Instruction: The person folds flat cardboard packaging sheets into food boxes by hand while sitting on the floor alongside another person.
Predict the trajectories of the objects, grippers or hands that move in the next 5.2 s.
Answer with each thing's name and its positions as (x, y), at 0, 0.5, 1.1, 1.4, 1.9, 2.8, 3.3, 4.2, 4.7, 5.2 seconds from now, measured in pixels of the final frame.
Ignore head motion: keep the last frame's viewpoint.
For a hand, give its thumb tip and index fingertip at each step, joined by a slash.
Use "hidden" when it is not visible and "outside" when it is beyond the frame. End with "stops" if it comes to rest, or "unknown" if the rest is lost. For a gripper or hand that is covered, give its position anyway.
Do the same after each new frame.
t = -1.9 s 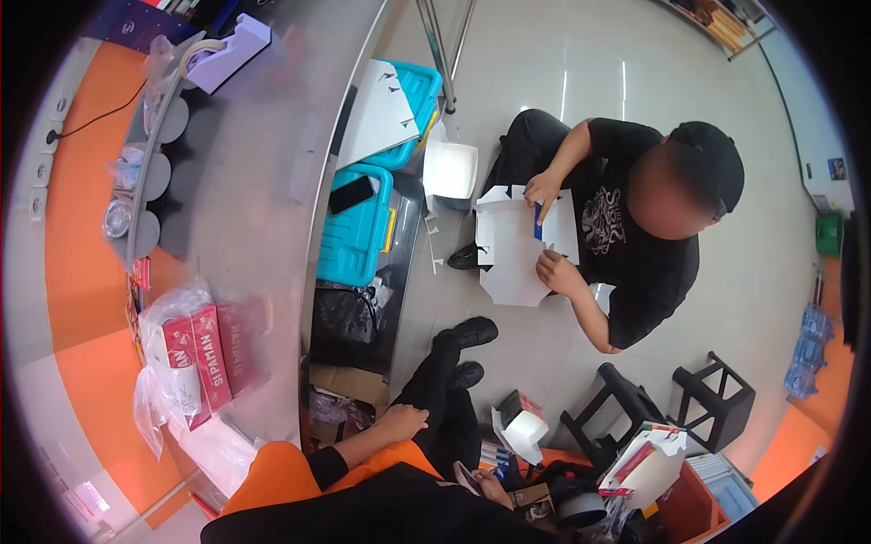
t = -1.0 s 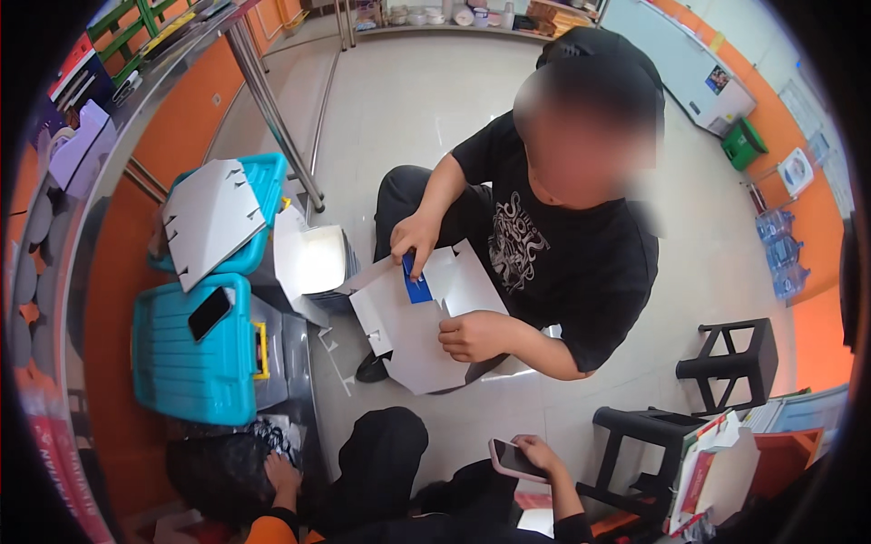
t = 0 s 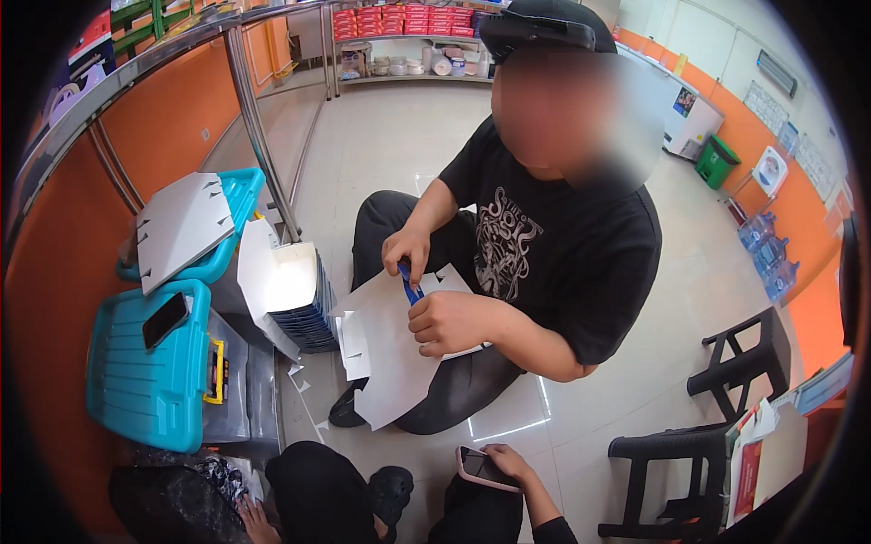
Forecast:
smartphone in pink case: (487, 471) (492, 473) (493, 471) (494, 469) (500, 472) (498, 464) (494, 454) (500, 447) (485, 451) (477, 449)
left hand: (264, 516)/(255, 497) (245, 507)/(241, 491) (226, 494)/(221, 480) (224, 495)/(219, 481) (227, 496)/(222, 483) (233, 489)/(221, 475) (264, 494)/(243, 473) (282, 495)/(260, 473) (291, 501)/(258, 474) (254, 487)/(238, 476)
right hand: (486, 446)/(479, 447) (493, 450)/(487, 450) (495, 448)/(489, 448) (495, 447)/(490, 448) (501, 449)/(496, 450) (502, 444)/(498, 446) (497, 434)/(493, 436) (506, 428)/(504, 432) (496, 433)/(497, 433) (492, 433)/(493, 432)

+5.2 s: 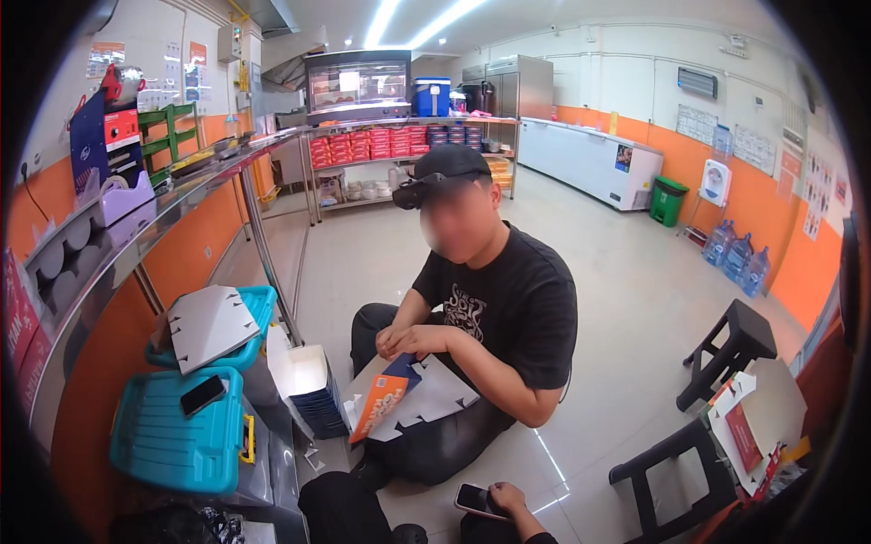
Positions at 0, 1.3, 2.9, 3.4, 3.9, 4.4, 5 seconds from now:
smartphone in pink case: (480, 500) (489, 508) (482, 509) (486, 511) (490, 519) (487, 528) outside
left hand: outside outside outside/(248, 537) outside (321, 540)/(318, 538) outside/(308, 531) (309, 542)/(309, 534)
right hand: (491, 483)/(493, 484) (500, 489)/(502, 491) (491, 492)/(495, 495) (497, 488)/(502, 491) (506, 495)/(510, 502) (510, 504)/(514, 512) (527, 523)/(531, 534)

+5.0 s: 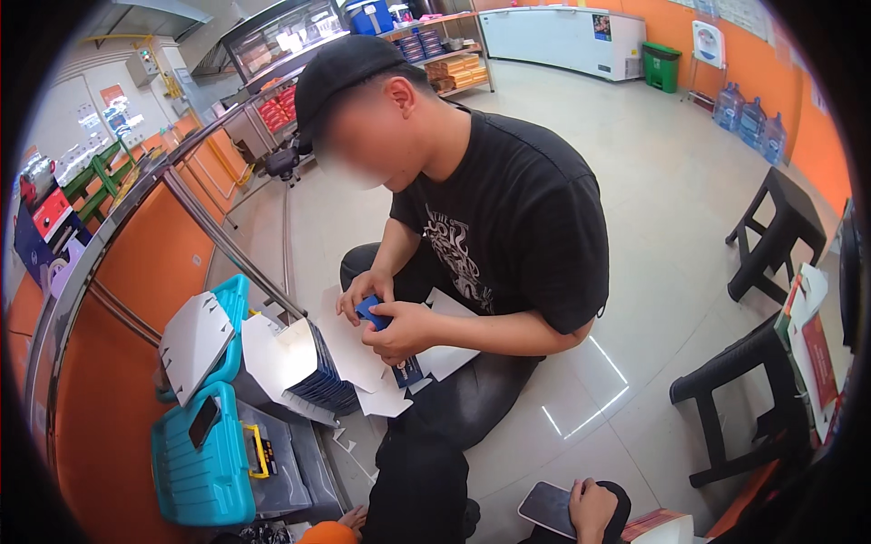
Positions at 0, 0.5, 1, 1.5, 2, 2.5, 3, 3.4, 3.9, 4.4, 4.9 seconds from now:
smartphone in pink case: (548, 509) (554, 521) (545, 539) hidden hidden hidden hidden hidden hidden hidden hidden
left hand: (363, 526)/(361, 517) (365, 512)/(365, 503) (369, 481)/(365, 474) (370, 467)/(365, 461) (366, 464)/(361, 459) (364, 466)/(359, 463) (359, 470)/(355, 468) (347, 472)/(343, 472) (317, 468)/(312, 471) (377, 473)/(385, 472) outside
right hand: (579, 478)/(584, 489) (591, 499)/(595, 510) (586, 542)/outside outside outside outside outside outside outside outside outside

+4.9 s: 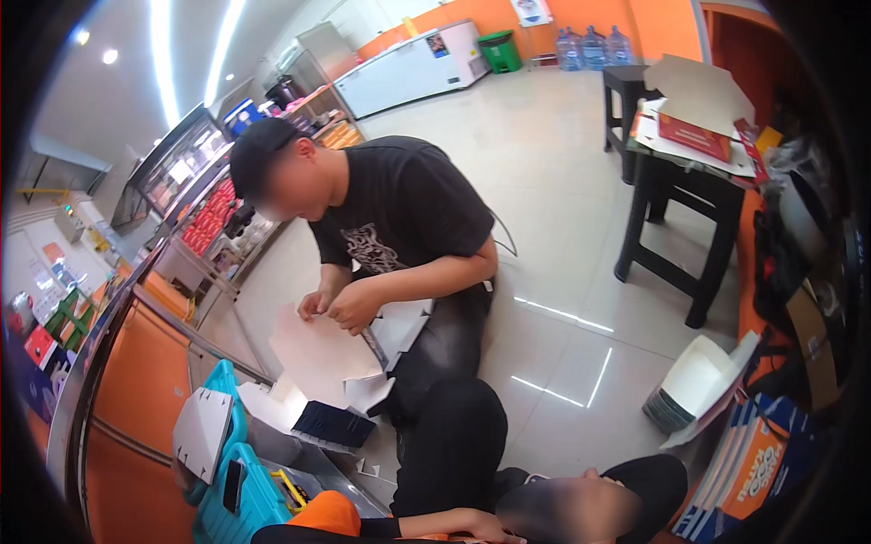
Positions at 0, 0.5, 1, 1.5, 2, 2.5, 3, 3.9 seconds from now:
smartphone in pink case: hidden (552, 500) (766, 466) (757, 491) stops
left hand: (525, 539)/(512, 528) (508, 542)/(505, 535) outside/(498, 524) outside/(483, 537) (495, 537)/(482, 540) (560, 424)/(564, 422) (641, 169)/(636, 175) (640, 186)/(631, 197)
right hand: (573, 480)/(583, 481) (578, 478)/(589, 482) (770, 485)/(772, 484) (731, 440)/(761, 432) (635, 422)/(649, 405) (675, 373)/(683, 365) (671, 361)/(673, 356) (680, 366)/(681, 362)

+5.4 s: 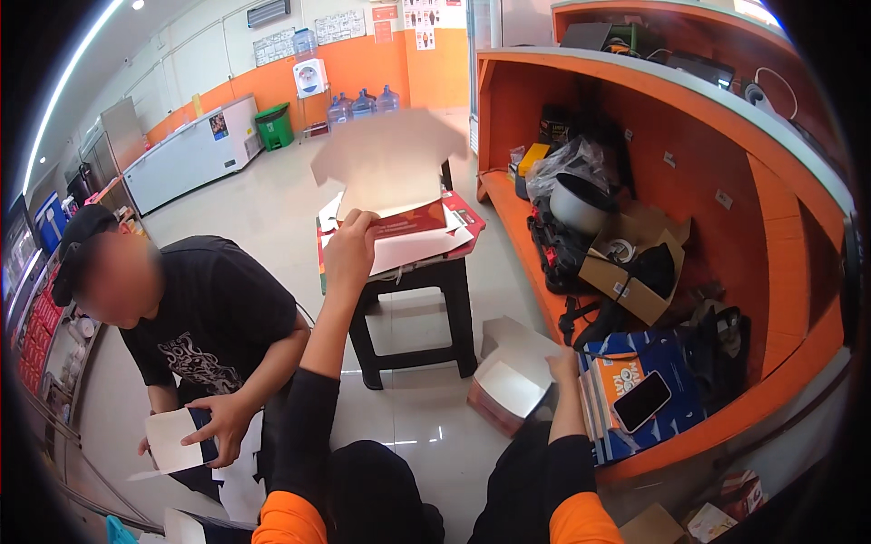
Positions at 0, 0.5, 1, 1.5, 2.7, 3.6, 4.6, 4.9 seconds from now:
red folded food box with open lid: (397, 204) (528, 357) (520, 366) (521, 367) (517, 370) (513, 365) stops
left hand: (372, 227)/(375, 223) (488, 379)/(492, 375) (494, 385)/(498, 383) (491, 379)/(491, 378) (518, 387)/(511, 380) (550, 370)/(543, 371) (547, 377)/(537, 376) (542, 377)/(533, 377)
right hand: (544, 355)/(549, 346) (600, 351)/(584, 351) (543, 381)/(567, 369) (532, 401)/(550, 386) (535, 408)/(539, 395) (543, 409)/(547, 397) (546, 406)/(544, 395) (543, 403)/(542, 388)

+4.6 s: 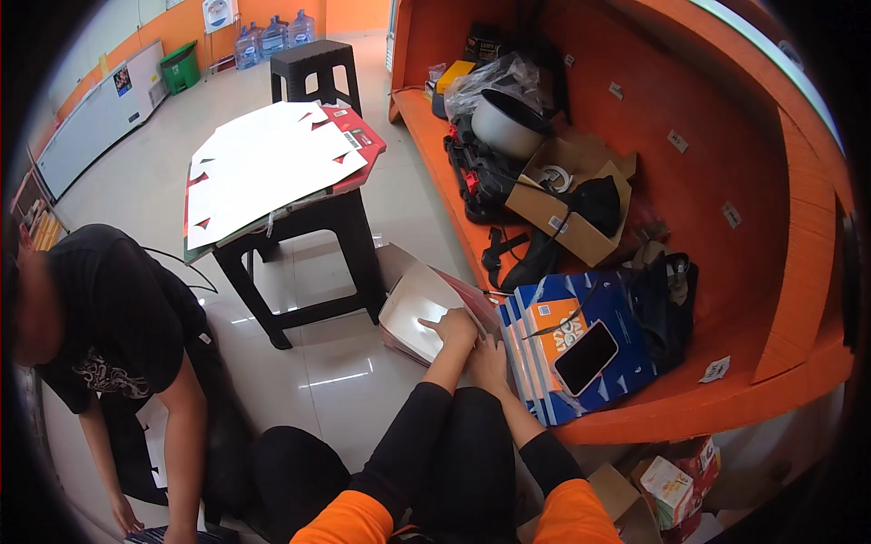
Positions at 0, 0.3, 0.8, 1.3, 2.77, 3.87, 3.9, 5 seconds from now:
stack of nested red and green food boxes: (419, 326) (419, 326) (419, 326) (433, 332) (435, 339) (433, 338) (430, 338) (419, 336)
left hand: (472, 324)/(461, 323) (466, 323)/(456, 322) (387, 306)/(379, 303) (405, 327)/(394, 312) (398, 287)/(395, 288) (396, 291)/(394, 290) (394, 291)/(393, 289) (208, 222)/(183, 235)
right hand: (474, 356)/(470, 343) (470, 354)/(467, 337) (463, 317)/(471, 316) (483, 309)/(488, 307) (482, 307)/(487, 311) (480, 311)/(483, 313) (478, 311)/(481, 313) (411, 304)/(422, 310)

